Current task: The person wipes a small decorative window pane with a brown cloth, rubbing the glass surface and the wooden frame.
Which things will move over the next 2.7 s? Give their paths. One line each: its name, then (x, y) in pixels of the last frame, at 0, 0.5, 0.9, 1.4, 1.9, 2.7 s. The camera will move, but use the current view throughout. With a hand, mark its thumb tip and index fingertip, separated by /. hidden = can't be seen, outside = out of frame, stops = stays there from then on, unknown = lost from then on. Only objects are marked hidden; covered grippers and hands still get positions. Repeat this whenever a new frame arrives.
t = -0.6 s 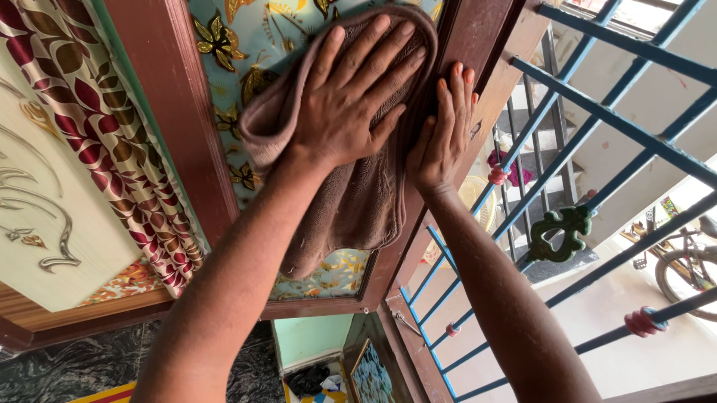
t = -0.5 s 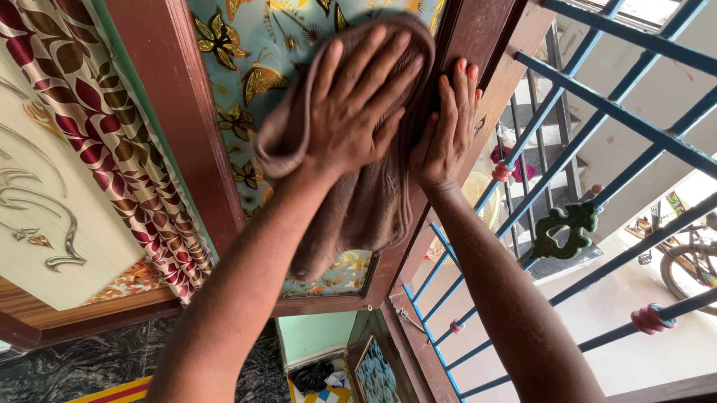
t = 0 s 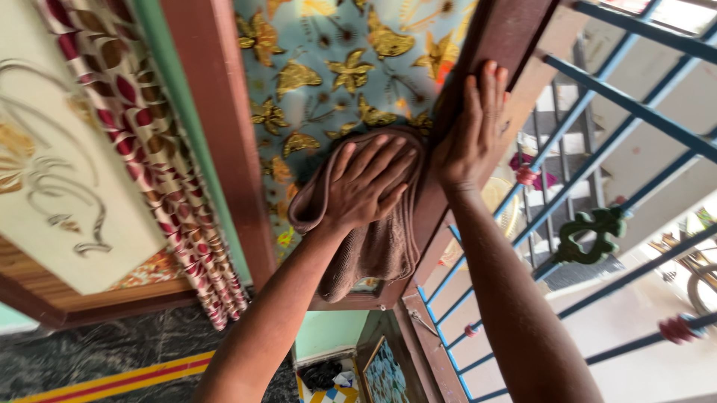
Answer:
brown cloth: (362, 210) (355, 130) (353, 178) (360, 191) (384, 165) (386, 151)
left hand: (405, 184)/(411, 149) (408, 95)/(412, 35) (397, 143)/(393, 96) (405, 162)/(408, 122) (436, 139)/(447, 94) (230, 115)/(215, 82)
right hand: (467, 108)/(473, 76) (466, 113)/(470, 77) (467, 113)/(472, 77) (469, 114)/(475, 84) (444, 156)/(458, 130) (339, 116)/(368, 67)

